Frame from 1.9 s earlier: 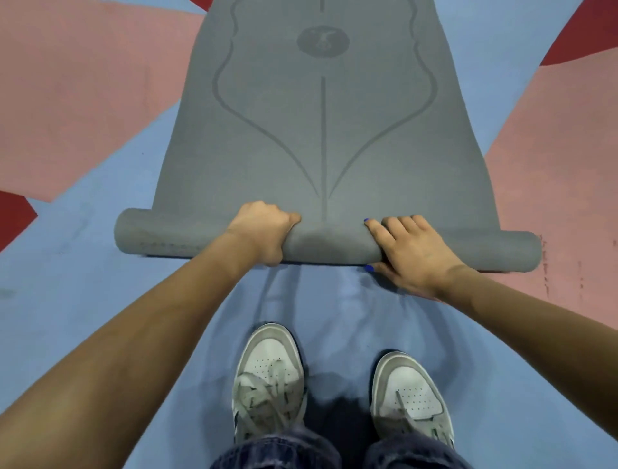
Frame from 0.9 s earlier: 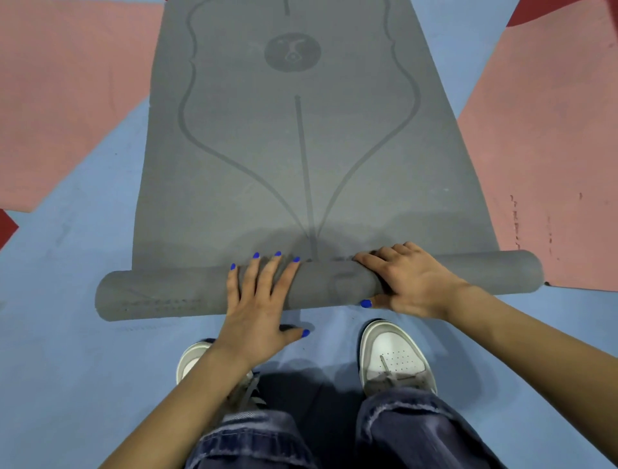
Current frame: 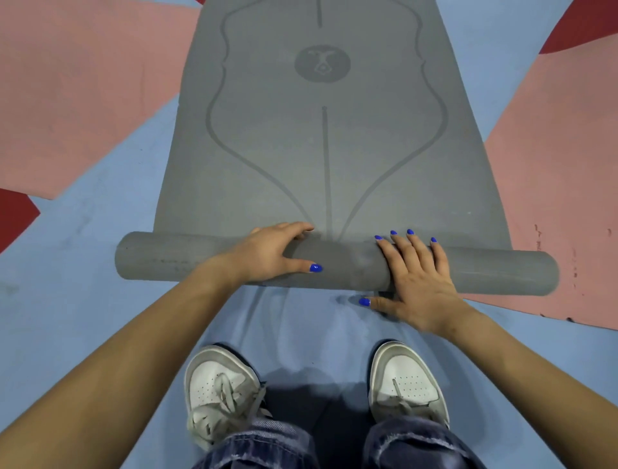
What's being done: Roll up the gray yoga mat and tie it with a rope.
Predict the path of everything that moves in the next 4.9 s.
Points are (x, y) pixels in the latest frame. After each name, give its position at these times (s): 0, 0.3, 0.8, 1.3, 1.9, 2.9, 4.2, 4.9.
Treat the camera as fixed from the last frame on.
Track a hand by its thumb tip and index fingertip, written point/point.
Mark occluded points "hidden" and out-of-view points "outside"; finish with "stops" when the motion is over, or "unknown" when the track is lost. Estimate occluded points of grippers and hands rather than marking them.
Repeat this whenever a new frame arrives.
gray yoga mat: (330, 198) (331, 191) (334, 169) (328, 161) (326, 155) (342, 240) (337, 226) (335, 204)
left hand: (324, 266)/(313, 226) (306, 297)/(283, 222) (291, 258)/(292, 191) (285, 243)/(288, 190) (265, 216)/(277, 175) (272, 343)/(308, 284) (298, 317)/(301, 236) (307, 272)/(314, 209)
right hand: (356, 291)/(378, 241) (365, 291)/(373, 209) (383, 254)/(409, 203) (381, 251)/(395, 190) (375, 226)/(379, 181) (400, 355)/(379, 301) (363, 334)/(359, 252) (368, 293)/(372, 225)

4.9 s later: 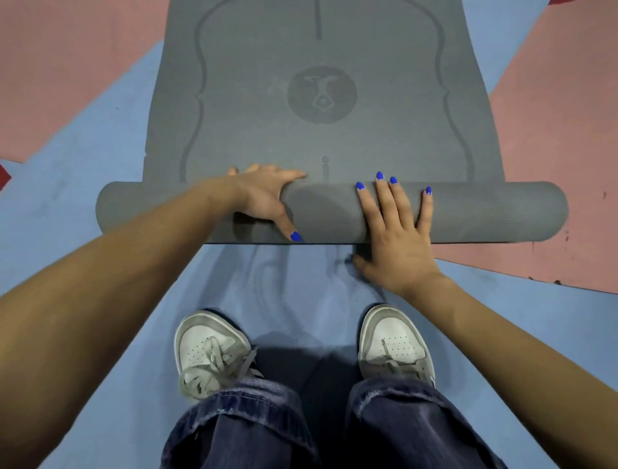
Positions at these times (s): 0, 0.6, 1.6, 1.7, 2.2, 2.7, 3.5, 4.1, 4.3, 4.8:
gray yoga mat: (326, 164) (324, 123) (331, 182) (333, 198) (334, 208) (329, 202) (329, 158) (331, 124) stops
left hand: (298, 236)/(305, 171) (286, 207)/(291, 127) (277, 282)/(306, 219) (280, 295)/(305, 232) (289, 309)/(317, 245) (278, 294)/(310, 246) (298, 263)/(287, 173) (296, 203)/(288, 106) (279, 200)/(280, 106) (280, 195)/(272, 105)
right hand: (360, 257)/(365, 186) (371, 212)/(361, 134) (388, 292)/(359, 226) (392, 317)/(367, 246) (385, 314)/(364, 232) (365, 333)/(391, 261) (347, 210)/(373, 141) (379, 198)/(366, 123) (369, 194)/(363, 105) (376, 182)/(367, 113)

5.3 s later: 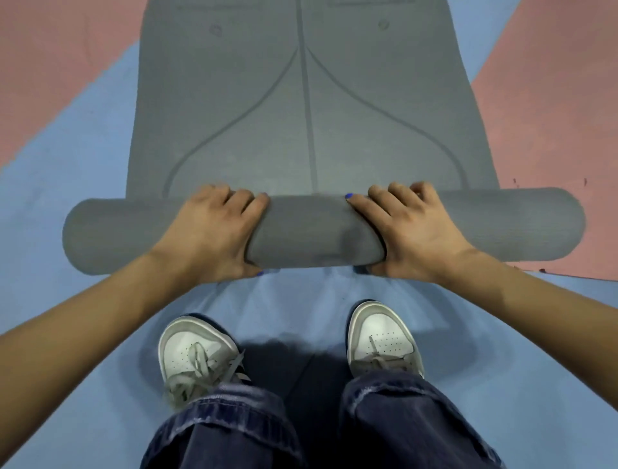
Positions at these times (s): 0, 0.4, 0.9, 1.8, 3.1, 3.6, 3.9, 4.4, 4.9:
gray yoga mat: (317, 184) (322, 224) (321, 209) (313, 156) (314, 166) (317, 228) (317, 223) (312, 181) (307, 140)
left hand: (266, 268)/(249, 204) (266, 325)/(261, 250) (270, 296)/(278, 217) (265, 258)/(265, 156) (265, 235)/(258, 161) (266, 326)/(260, 244) (275, 320)/(273, 231) (280, 243)/(247, 155) (285, 193)/(260, 156)
right hand: (363, 261)/(360, 194) (378, 307)/(364, 236) (364, 301)/(364, 214) (335, 215)/(344, 120) (361, 230)/(341, 150) (377, 304)/(356, 232) (373, 305)/(357, 225) (380, 287)/(394, 208) (362, 214)/(371, 129)

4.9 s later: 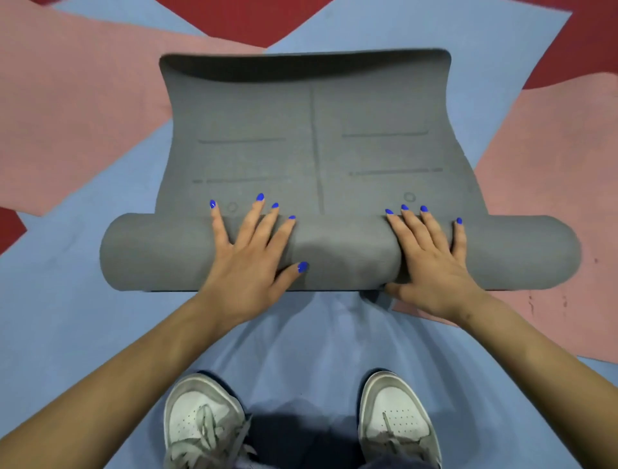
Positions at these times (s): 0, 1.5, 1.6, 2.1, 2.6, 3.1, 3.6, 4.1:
gray yoga mat: (328, 213) (326, 214) (330, 231) (337, 286) (340, 275) (342, 239) (343, 213) (349, 197)
left hand: (306, 261)/(284, 223) (294, 286)/(293, 211) (295, 303)/(289, 229) (293, 390)/(292, 298) (303, 348)/(324, 251) (320, 271)/(325, 232) (310, 303)/(307, 209) (301, 252)/(313, 165)
right hand: (377, 282)/(387, 206) (383, 295)/(383, 219) (384, 317)/(387, 238) (408, 398)/(401, 302) (388, 378)/(390, 287) (382, 293)/(382, 245) (369, 243)/(367, 197) (362, 258)/(349, 166)

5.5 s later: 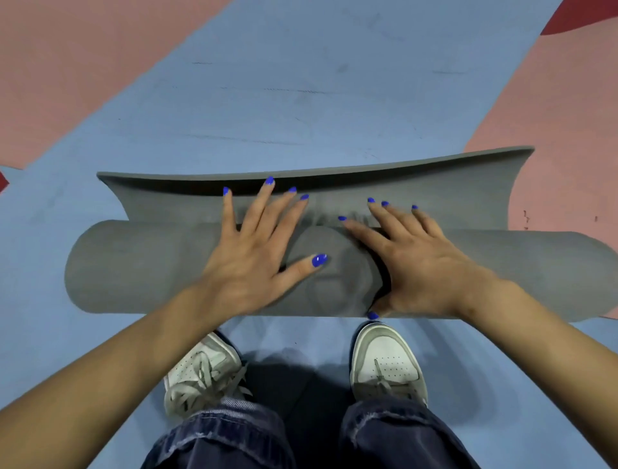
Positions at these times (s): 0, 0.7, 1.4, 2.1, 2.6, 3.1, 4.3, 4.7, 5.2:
gray yoga mat: (333, 256) (341, 232) (344, 258) (318, 287) (317, 288) (321, 291) hidden hidden hidden
left hand: (322, 252)/(298, 205) (313, 166)/(280, 189) (303, 211)/(280, 204) (296, 270)/(282, 244) (256, 304)/(271, 296) (254, 278)/(274, 284) unknown
right hand: (367, 313)/(342, 209) (367, 240)/(372, 120) (369, 288)/(387, 234) (399, 279)/(433, 222) (401, 304)/(389, 221) (398, 328)/(361, 269) unknown

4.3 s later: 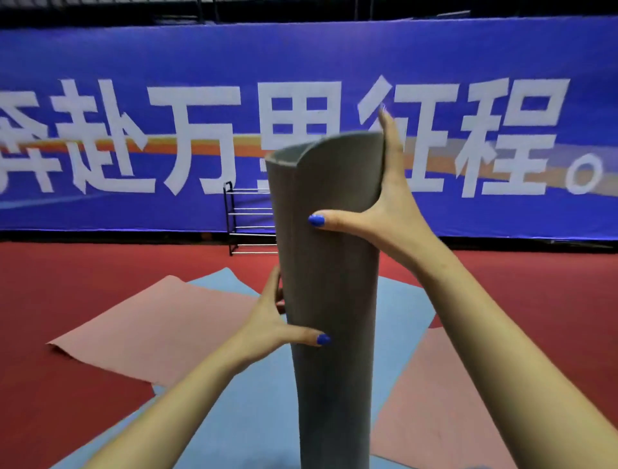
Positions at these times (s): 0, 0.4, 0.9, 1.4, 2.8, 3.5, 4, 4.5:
gray yoga mat: (330, 305) (340, 340) (322, 338) (311, 335) (347, 339) (495, 400) (546, 460) (549, 447)
left hand: (325, 339)/(299, 260) (335, 393)/(318, 313) (319, 377)/(310, 313) (309, 376)/(297, 311) (355, 370)/(322, 297) (471, 467)/(461, 352) outside/(502, 397) outside/(504, 389)
right hand: (309, 218)/(377, 109) (331, 293)/(371, 236) (311, 256)/(340, 233) (304, 295)/(322, 254) (356, 281)/(377, 248) outside outside outside

